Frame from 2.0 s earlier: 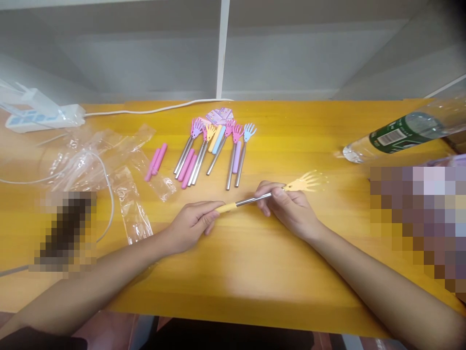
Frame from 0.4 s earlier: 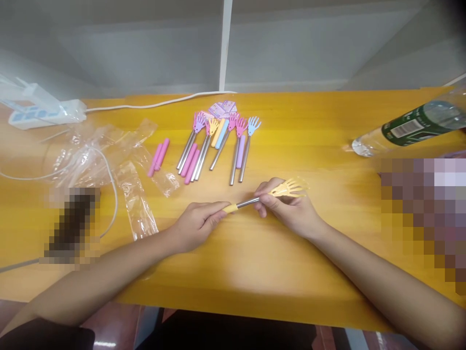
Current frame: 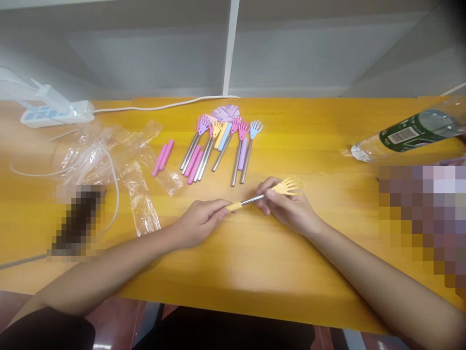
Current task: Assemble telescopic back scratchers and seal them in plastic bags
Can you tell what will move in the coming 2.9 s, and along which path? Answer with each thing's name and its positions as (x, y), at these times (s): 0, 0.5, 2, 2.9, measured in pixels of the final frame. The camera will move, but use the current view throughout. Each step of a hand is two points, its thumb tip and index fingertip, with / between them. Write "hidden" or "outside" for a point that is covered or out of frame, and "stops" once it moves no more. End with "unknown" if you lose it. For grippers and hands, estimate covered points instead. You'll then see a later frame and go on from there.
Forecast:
yellow telescopic back scratcher: (253, 200) (255, 209) (238, 218) (270, 188)
left hand: (230, 211)/(235, 212) (229, 215)/(236, 213) (235, 225)/(222, 238) (235, 214)/(222, 229)
right hand: (266, 191)/(261, 195) (263, 211)/(271, 212) (254, 202)/(264, 227) (328, 143)/(332, 173)

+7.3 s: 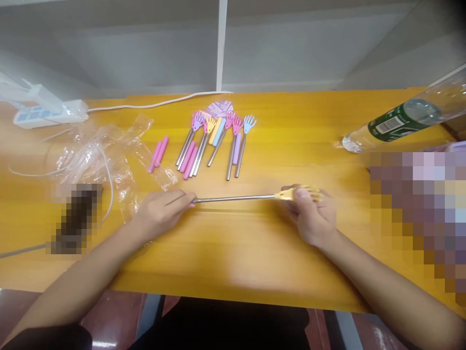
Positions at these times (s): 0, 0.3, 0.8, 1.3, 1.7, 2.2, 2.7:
yellow telescopic back scratcher: (240, 198) (235, 199) (228, 222) (218, 225) (217, 224) (219, 202) (236, 200)
left hand: (191, 203)/(196, 199) (190, 204)/(195, 199) (207, 225)/(210, 221) (208, 226)/(211, 219) (210, 227)/(213, 222) (192, 206)/(195, 202) (194, 204)/(197, 201)
right hand: (294, 188)/(298, 213) (285, 190)/(290, 213) (259, 218)/(265, 239) (238, 227)/(249, 238) (238, 222)/(250, 237) (256, 193)/(265, 217) (279, 188)/(285, 211)

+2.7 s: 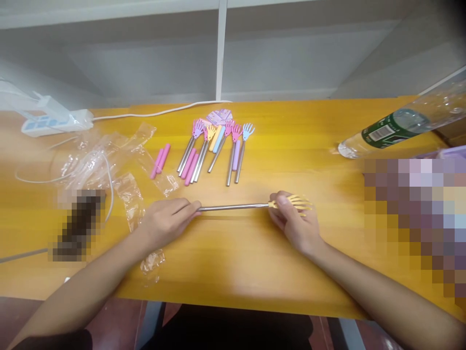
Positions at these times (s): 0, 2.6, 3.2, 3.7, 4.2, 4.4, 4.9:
yellow telescopic back scratcher: (237, 206) (310, 166) (298, 179) (282, 182) (249, 200) (254, 203) (236, 246)
left hand: (196, 210)/(198, 207) (150, 184)/(155, 178) (176, 200)/(181, 195) (181, 201)/(184, 196) (192, 210)/(194, 206) (196, 215)/(199, 211) (226, 250)/(229, 242)

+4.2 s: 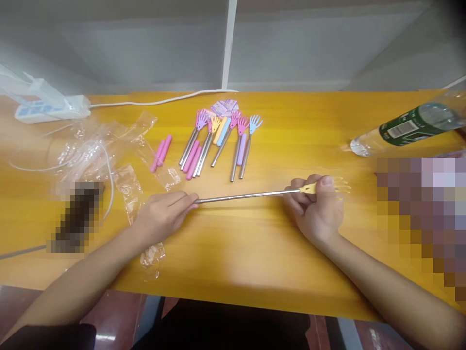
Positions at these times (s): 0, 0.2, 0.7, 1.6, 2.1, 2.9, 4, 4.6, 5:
yellow telescopic back scratcher: (255, 195) (260, 198) (240, 244) (225, 225) (239, 207) (271, 219) (292, 203) (304, 185) (300, 184)
clear plastic bag: (138, 214) (138, 214) (138, 214) (138, 214) (138, 214) (138, 216) (270, 127) (262, 177) (260, 175)
left hand: (193, 204)/(195, 200) (198, 209)/(201, 205) (229, 247)/(232, 238) (215, 227)/(219, 223) (212, 224)/(212, 219) (148, 202)/(132, 194) (270, 184)/(260, 163) (266, 204)/(256, 176) (261, 208)/(269, 190)
right hand: (324, 173)/(311, 196) (321, 181)/(305, 201) (257, 241)/(263, 255) (241, 225)/(252, 241) (267, 194)/(271, 216) (275, 190)/(265, 211) (289, 176)/(273, 186) (284, 164)/(282, 169) (299, 158)/(282, 166)

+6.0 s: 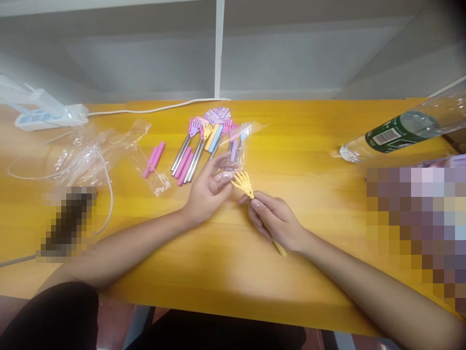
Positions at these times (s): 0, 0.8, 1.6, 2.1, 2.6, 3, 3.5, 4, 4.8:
yellow telescopic back scratcher: (259, 212) (261, 212) (262, 205) (258, 204) (245, 209) (240, 203) (247, 209) (253, 203) (255, 192)
clear plastic bag: (234, 156) (243, 154) (250, 157) (246, 156) (237, 153) (238, 155) (253, 162) (255, 167) (262, 172)
left hand: (239, 186)/(231, 155) (237, 184)/(236, 155) (238, 184)/(243, 169) (241, 189)/(240, 168) (242, 189)/(239, 178) (241, 184)/(236, 175) (245, 202)/(251, 174) (245, 213)/(253, 169) (250, 222)/(261, 177)
right hand: (253, 200)/(242, 206) (250, 200)/(243, 212) (255, 198)/(251, 205) (254, 200)/(248, 201) (249, 207)/(249, 204) (247, 226)/(236, 227) (250, 234)/(242, 239) (260, 224)/(243, 226) (244, 227)/(237, 216)

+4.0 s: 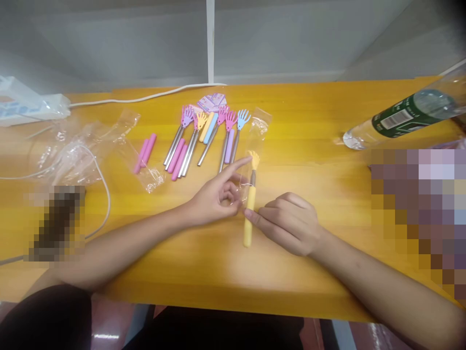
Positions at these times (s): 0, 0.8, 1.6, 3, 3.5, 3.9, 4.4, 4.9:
yellow telescopic back scratcher: (250, 197) (253, 185) (261, 183) (259, 169) (258, 170) (260, 174) (266, 172) (257, 163)
clear plastic bag: (252, 158) (260, 164) (273, 171) (260, 164) (262, 165) (264, 169) (267, 170) (258, 162)
left hand: (243, 207)/(250, 160) (248, 217)/(259, 169) (244, 208)/(253, 169) (249, 212)/(255, 178) (251, 219)/(262, 179) (250, 223)/(257, 170) (252, 223)/(263, 177) (248, 212)/(257, 188)
right hand: (259, 218)/(240, 221) (241, 222)/(233, 211) (242, 224)/(234, 228) (249, 208)/(241, 204) (244, 203)/(260, 195) (243, 204)/(260, 199) (247, 201)/(257, 200) (249, 208)/(249, 203)

